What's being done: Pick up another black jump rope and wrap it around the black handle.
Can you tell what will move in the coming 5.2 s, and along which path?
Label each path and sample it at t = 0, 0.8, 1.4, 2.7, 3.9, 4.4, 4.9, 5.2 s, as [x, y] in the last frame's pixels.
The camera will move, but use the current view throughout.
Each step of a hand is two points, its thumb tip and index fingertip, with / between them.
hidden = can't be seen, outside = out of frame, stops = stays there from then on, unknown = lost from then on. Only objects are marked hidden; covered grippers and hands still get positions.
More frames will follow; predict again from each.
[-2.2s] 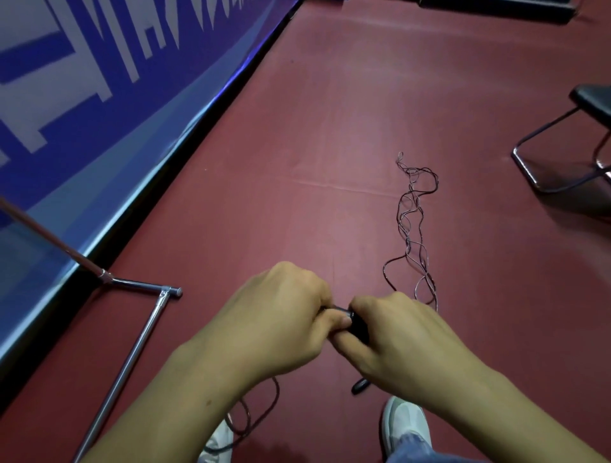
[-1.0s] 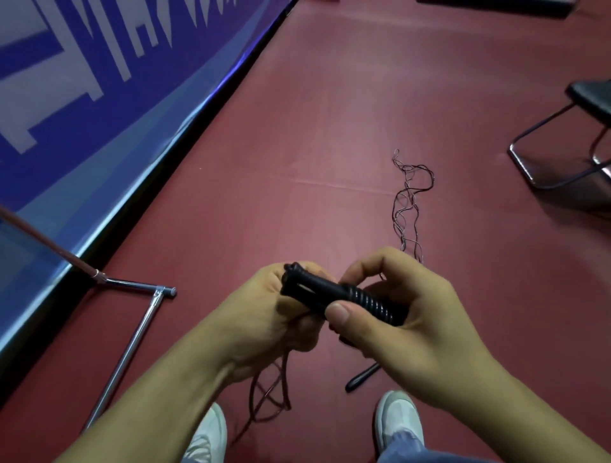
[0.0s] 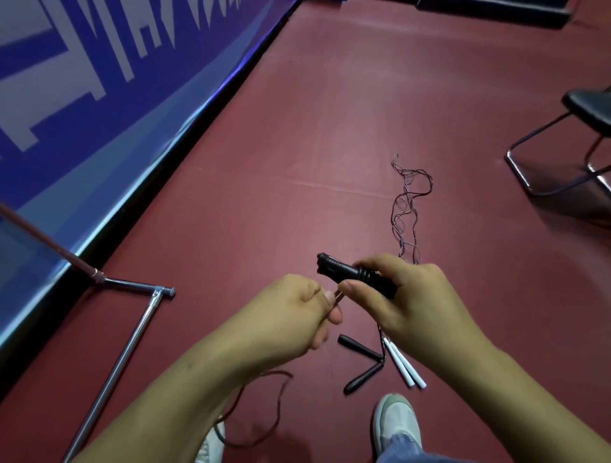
black jump rope with black handles: [372, 281] [336, 332] [343, 344] [382, 267] [350, 327] [341, 347] [374, 304] [386, 284]
left hand: [330, 288]/[335, 321] [319, 335]/[292, 332] [334, 312]/[316, 321] [333, 290]/[354, 296] [317, 306]/[322, 304] [338, 302]/[305, 334] [328, 301]/[341, 311] [342, 285]/[344, 295]
right hand: [347, 281]/[353, 272] [302, 341]/[349, 336] [310, 358]/[327, 335] [351, 270]/[364, 265] [317, 343]/[334, 330] [293, 390]/[333, 349] [333, 321]/[331, 287] [355, 295]/[361, 266]

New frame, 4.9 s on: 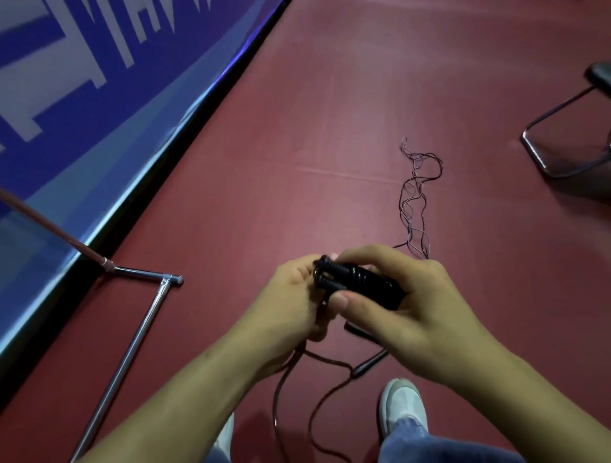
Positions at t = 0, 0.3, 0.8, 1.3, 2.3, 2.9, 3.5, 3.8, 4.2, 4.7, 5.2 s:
black jump rope with black handles: [377, 287] [390, 266] [359, 282] [358, 306] [351, 328] [361, 299] [374, 277] [382, 273] [365, 280] [348, 298] [348, 307]
left hand: [331, 285]/[344, 295] [344, 269]/[347, 279] [337, 263]/[330, 311] [346, 301]/[319, 317] [340, 288]/[302, 312] [336, 250]/[325, 279] [330, 240]/[326, 273] [337, 278]/[335, 295] [311, 310]/[336, 318] [317, 298]/[317, 319] [295, 253]/[336, 243]
right hand: [332, 303]/[332, 269] [356, 277]/[364, 249] [332, 291]/[346, 268] [333, 309]/[358, 305] [304, 342]/[311, 318] [321, 318]/[334, 296] [329, 292]/[332, 260] [344, 288]/[350, 264] [336, 298]/[340, 263] [316, 314]/[333, 285] [309, 319]/[326, 332]

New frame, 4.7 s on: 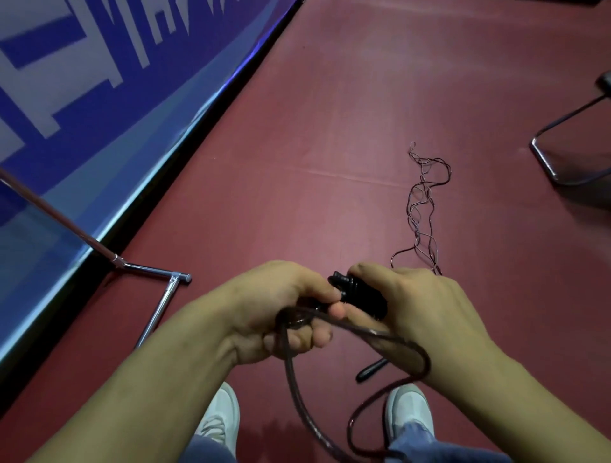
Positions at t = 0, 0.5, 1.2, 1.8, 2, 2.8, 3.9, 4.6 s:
black jump rope with black handles: [368, 299] [369, 308] [380, 324] [374, 293] [401, 307] [394, 302] [379, 279] [415, 291]
left hand: [336, 299]/[337, 318] [318, 253]/[357, 244] [357, 286]/[324, 311] [371, 259]/[353, 294] [357, 239]/[358, 260] [342, 253]/[336, 278] [343, 262]/[340, 269] [341, 249]/[348, 249]
right hand: [336, 314]/[351, 286] [330, 319]/[345, 332] [335, 353]/[342, 329] [357, 304]/[356, 323] [385, 256]/[361, 309] [387, 229]/[365, 279] [341, 270]/[335, 258] [408, 221]/[357, 237]

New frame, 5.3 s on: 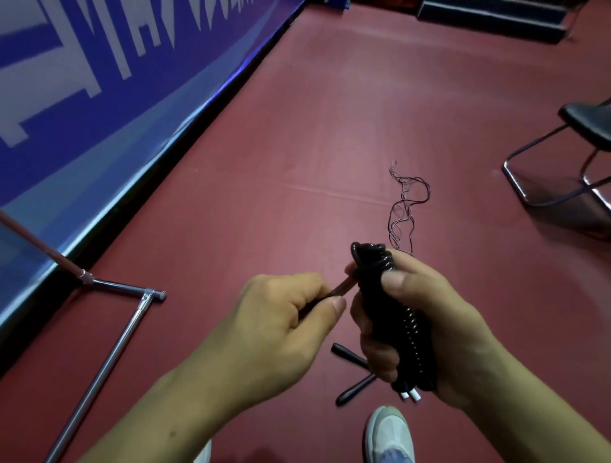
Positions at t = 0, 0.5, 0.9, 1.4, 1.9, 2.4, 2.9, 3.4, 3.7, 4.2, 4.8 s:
black jump rope with black handles: [396, 320] [350, 304] [314, 296] [341, 356] [370, 319] [357, 314] [329, 364] [333, 363] [341, 362] [354, 351] [365, 326]
left hand: [344, 301]/[320, 324] [319, 291]/[316, 332] [301, 284]/[348, 333] [331, 314]/[341, 322] [331, 301]/[335, 330] [330, 314]/[311, 362] [321, 317]/[323, 359] [315, 298]/[314, 251] [333, 297]/[322, 300] [336, 301]/[300, 286] [326, 328]/[330, 346]
right hand: [381, 283]/[347, 280] [337, 319]/[341, 312] [331, 351]/[333, 351] [306, 378]/[324, 396] [337, 326]/[347, 304] [335, 331]/[352, 305] [307, 365]/[332, 359] [287, 388]/[338, 411] [304, 387]/[347, 418] [319, 374]/[367, 417] [334, 347]/[342, 325]

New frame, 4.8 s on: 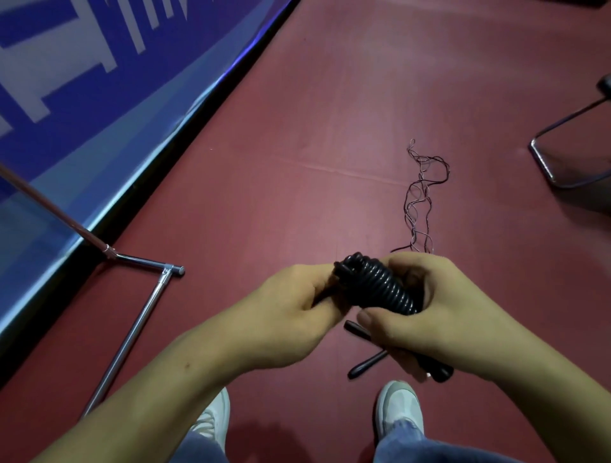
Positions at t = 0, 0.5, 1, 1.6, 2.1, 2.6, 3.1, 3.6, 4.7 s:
black jump rope with black handles: [387, 294] [380, 272] [371, 279] [355, 282] [371, 264] [351, 277] [360, 270] [344, 274] [343, 279]
left hand: [347, 296]/[351, 313] [338, 294]/[355, 309] [333, 279]/[344, 282] [320, 260]/[338, 257] [311, 221]/[318, 238] [331, 258]/[321, 255] [307, 253]/[309, 235] [304, 234]/[303, 266] [301, 271]/[312, 200]
right hand: [355, 313]/[363, 294] [360, 288]/[368, 286] [350, 295]/[368, 294] [318, 299]/[361, 296] [331, 276]/[355, 284] [317, 300]/[347, 290] [321, 286]/[353, 291] [310, 286]/[342, 293] [316, 301]/[355, 296]

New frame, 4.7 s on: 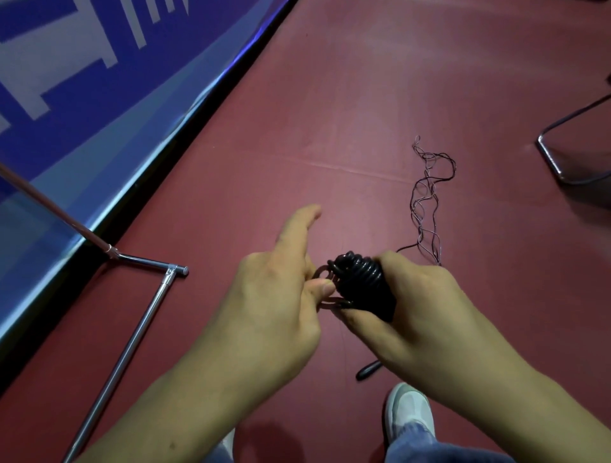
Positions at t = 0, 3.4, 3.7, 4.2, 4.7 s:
black jump rope with black handles: [368, 286] [389, 337] [385, 335] [351, 318] [352, 328]
left hand: [321, 276]/[333, 200] [372, 291]/[355, 276] [347, 280]/[346, 273] [335, 264]/[325, 258] [325, 265]/[319, 269]
right hand: [340, 311]/[381, 304] [354, 269]/[367, 284] [348, 267]/[373, 279] [331, 255]/[328, 273] [337, 251]/[323, 286]

